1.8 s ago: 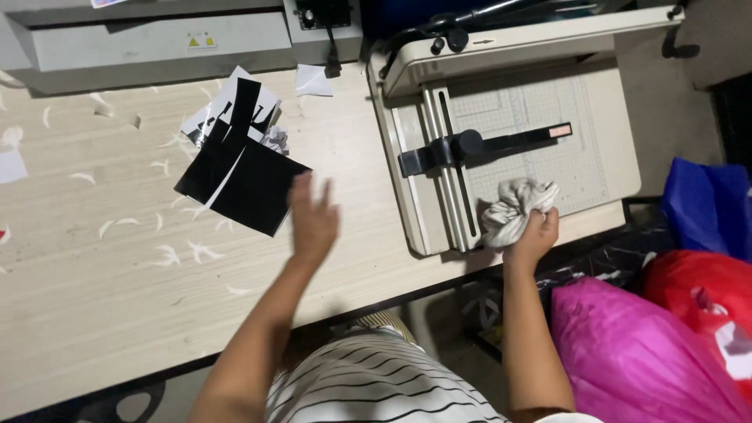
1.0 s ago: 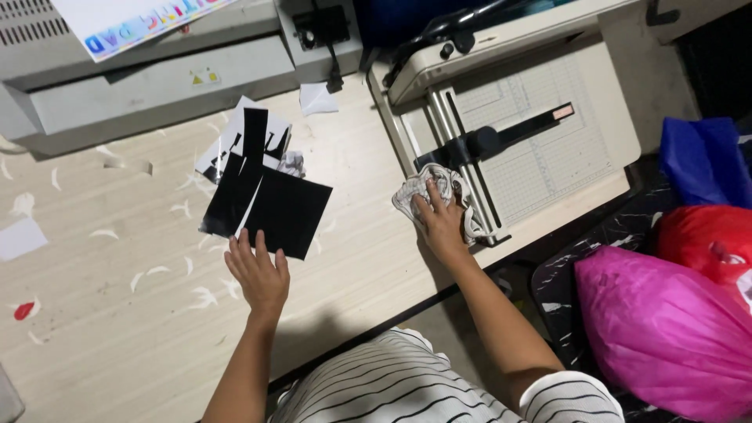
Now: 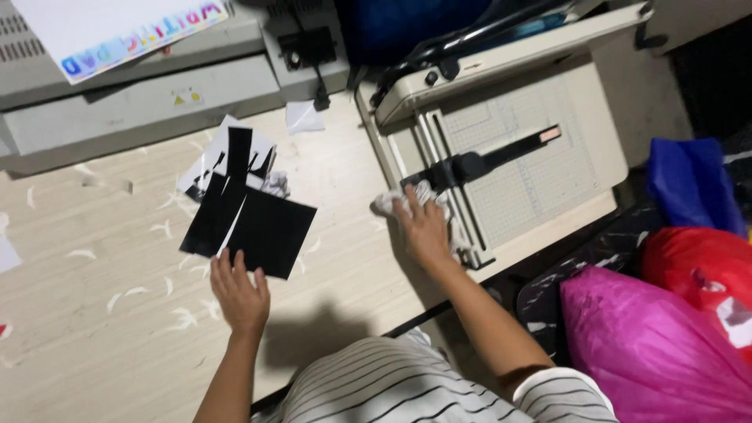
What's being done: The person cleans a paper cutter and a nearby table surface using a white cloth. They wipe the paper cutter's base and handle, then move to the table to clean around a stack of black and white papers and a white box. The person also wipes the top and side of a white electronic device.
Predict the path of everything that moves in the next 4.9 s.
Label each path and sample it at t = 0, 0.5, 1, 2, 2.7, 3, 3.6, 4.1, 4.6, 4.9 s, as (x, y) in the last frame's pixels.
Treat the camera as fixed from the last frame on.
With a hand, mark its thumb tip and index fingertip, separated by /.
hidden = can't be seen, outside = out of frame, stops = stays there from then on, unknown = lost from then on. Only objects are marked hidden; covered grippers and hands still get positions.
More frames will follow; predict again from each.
white striped cloth: (418, 207) (406, 182) (395, 164) (357, 128) (334, 153) (335, 125) (333, 131) (329, 175) stops
grey-white laminator: (167, 68) (167, 68) (167, 68) (167, 68) (167, 68) (167, 68) (167, 68) (167, 68) (183, 60) (191, 57)
small creased white paper: (304, 116) (304, 116) (304, 116) (304, 116) (255, 118) (204, 124) stops
left hand: (259, 267)/(239, 251) (257, 267)/(237, 250) (256, 266)/(238, 252) (258, 264)/(239, 249) (255, 264)/(236, 247) (254, 265)/(235, 247) (253, 264)/(237, 248) (130, 242)/(88, 234) (26, 120)/outside (38, 122)/outside
right hand: (414, 217)/(397, 193) (399, 193)/(381, 175) (372, 171)/(365, 154) (354, 137)/(349, 113) (318, 152)/(316, 138) (327, 119)/(331, 102) (317, 140)/(314, 124) (345, 74)/(356, 69) (355, 68)/(360, 77) (362, 66)/(365, 74)

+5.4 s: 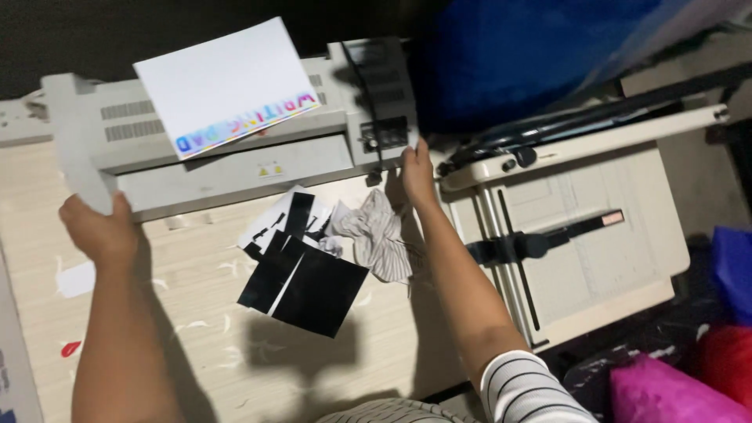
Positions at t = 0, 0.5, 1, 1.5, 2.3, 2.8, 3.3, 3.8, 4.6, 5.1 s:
white striped cloth: (376, 234) (376, 234) (376, 234) (376, 234) (395, 204) (395, 207) (337, 261) (390, 264) (405, 227) (398, 214)
grey-white laminator: (241, 132) (234, 128) (248, 138) (248, 138) (248, 138) (236, 155) (231, 154) (232, 191) stops
black sheet with slits: (303, 286) (303, 286) (303, 286) (303, 286) (303, 286) (303, 286) (303, 286) (267, 354) (200, 394) (200, 394)
left hand: (119, 202)/(83, 200) (124, 211)/(98, 205) (152, 282)/(122, 279) (179, 305)/(155, 296) (263, 222)/(219, 183) (299, 204)/(287, 171) (294, 201)/(283, 170) (302, 348)/(277, 330) (332, 377)/(323, 356) (332, 375)/(322, 353)
right hand: (411, 147)/(415, 137) (417, 121)/(416, 123) (417, 101)/(417, 108) (424, 142)/(421, 158) (383, 209)/(408, 182) (393, 207)/(410, 184) (343, 265)/(336, 239) (369, 274)/(379, 249) (397, 240)/(390, 217) (401, 209)/(409, 182)

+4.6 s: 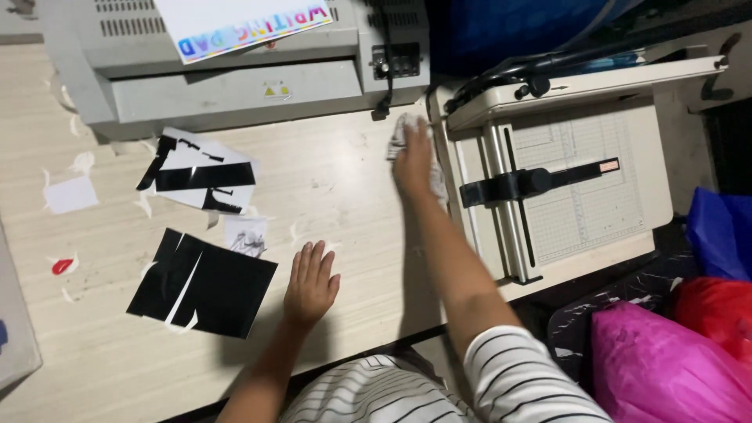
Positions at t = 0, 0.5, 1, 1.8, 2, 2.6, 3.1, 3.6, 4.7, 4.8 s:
white striped cloth: (411, 147) (404, 136) (402, 139) (369, 155) (299, 200) (360, 237) (432, 237) (333, 138) (354, 120) (354, 117)
black sheet with slits: (203, 284) (203, 284) (203, 284) (203, 284) (203, 284) (203, 284) (203, 284) (121, 324) (110, 301) (110, 301)
left hand: (338, 273)/(330, 252) (338, 272)/(328, 250) (338, 272)/(330, 249) (340, 272)/(332, 250) (341, 272)/(333, 252) (338, 268)/(330, 249) (325, 262)/(312, 244) (235, 317)/(213, 301) (119, 110)/(76, 105) (120, 109)/(77, 102)
right hand: (405, 151)/(400, 126) (412, 118)/(420, 93) (408, 124)/(417, 101) (360, 145)/(365, 127) (304, 189)/(291, 177) (362, 248)/(352, 225) (423, 254)/(426, 229) (316, 160)/(317, 130) (335, 118)/(337, 104) (334, 116)/(336, 103)

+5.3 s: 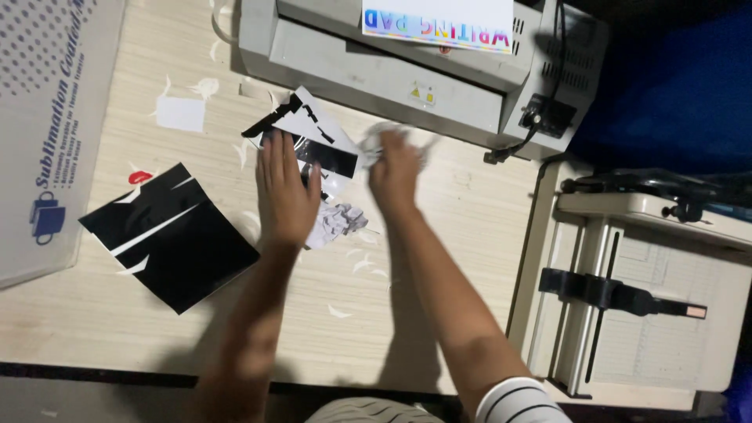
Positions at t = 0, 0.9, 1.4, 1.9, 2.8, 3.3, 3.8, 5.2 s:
white striped cloth: (388, 146) (308, 172) (277, 152) (297, 176) (362, 178) (374, 171) (378, 183) (266, 249)
white sheet with black strips: (310, 141) (255, 173) (248, 177) (228, 191) stops
left hand: (313, 168)/(280, 137) (294, 199)/(262, 173) (294, 202)/(264, 177) (289, 198)/(225, 145) (257, 188)/(263, 170) (349, 169)/(340, 153) (313, 173)/(321, 153) (242, 249)/(250, 212)
right hand: (392, 160)/(383, 137) (336, 170)/(306, 156) (304, 148)/(275, 134) (336, 148)/(310, 124) (426, 138)/(430, 127) (400, 168)/(421, 132) (456, 179)/(446, 156) (278, 251)/(277, 219)

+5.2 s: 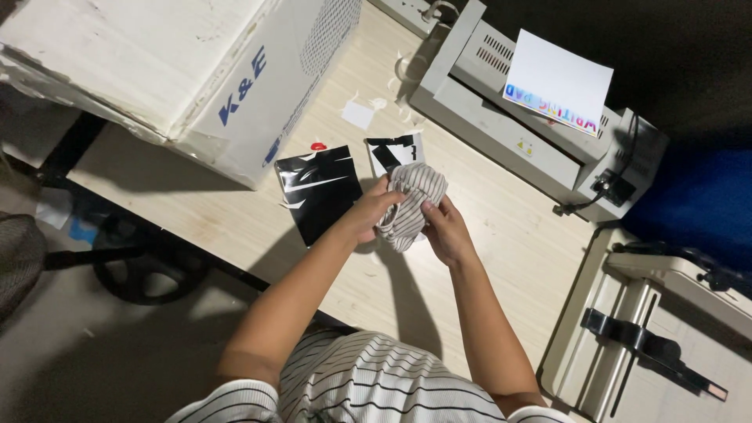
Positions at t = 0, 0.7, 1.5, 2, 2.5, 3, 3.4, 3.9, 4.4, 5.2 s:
white striped cloth: (411, 202) (369, 166) (393, 46) (391, 37) (376, 88) (377, 33) (376, 20) (379, 103) (382, 127) (360, 147)
white writing pad: (558, 82) (558, 82) (558, 82) (558, 82) (558, 82) (558, 82) (558, 82) (558, 82) (558, 82) (553, 111)
left hand: (404, 193)/(408, 176) (363, 184)/(357, 148) (400, 62)/(398, 40) (390, 47)/(405, 37) (387, 87)/(400, 90) (391, 51)/(399, 31) (383, 47)/(394, 32) (380, 119)/(398, 110) (369, 144)/(395, 131) (348, 150)/(357, 121)
right hand: (424, 203)/(421, 188) (384, 168)/(372, 160) (474, 194)/(487, 177) (471, 192)/(483, 175) (470, 192)/(481, 175) (470, 194)/(482, 178) (468, 194)/(481, 177) (468, 192)/(481, 176) (467, 193)/(480, 178) (559, 147)/(555, 131)

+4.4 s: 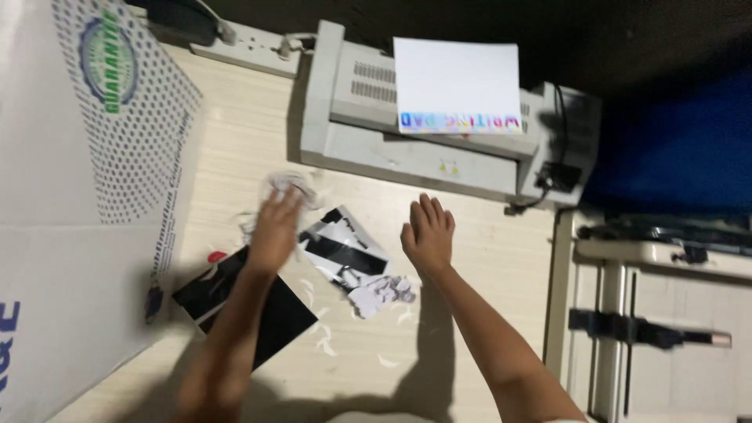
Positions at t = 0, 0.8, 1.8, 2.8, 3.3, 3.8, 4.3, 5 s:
white striped cloth: (284, 197) (260, 251) (238, 296) (276, 286) (284, 268) (282, 176) (319, 248) (281, 250)
white writing pad: (458, 87) (457, 127) (377, 305) stops
black sheet with slits: (249, 310) (249, 310) (283, 309) (336, 331) (345, 326) (359, 374) stops
small white paper rectangle: (254, 202) (254, 202) (254, 202) hidden hidden (306, 212) (311, 236) (319, 274)
small red scrap: (216, 256) (216, 256) (216, 256) (309, 284) (309, 286) (333, 318) stops
left hand: (279, 222)/(301, 194) (247, 262)/(242, 225) (254, 312)/(248, 282) (263, 293)/(267, 270) (266, 279)/(267, 259) (290, 191)/(293, 171) (310, 258)/(321, 235) (288, 264)/(290, 248)
right hand: (407, 226)/(415, 203) (481, 153)/(469, 138) (466, 235)/(469, 218) (459, 229)/(466, 213) stops

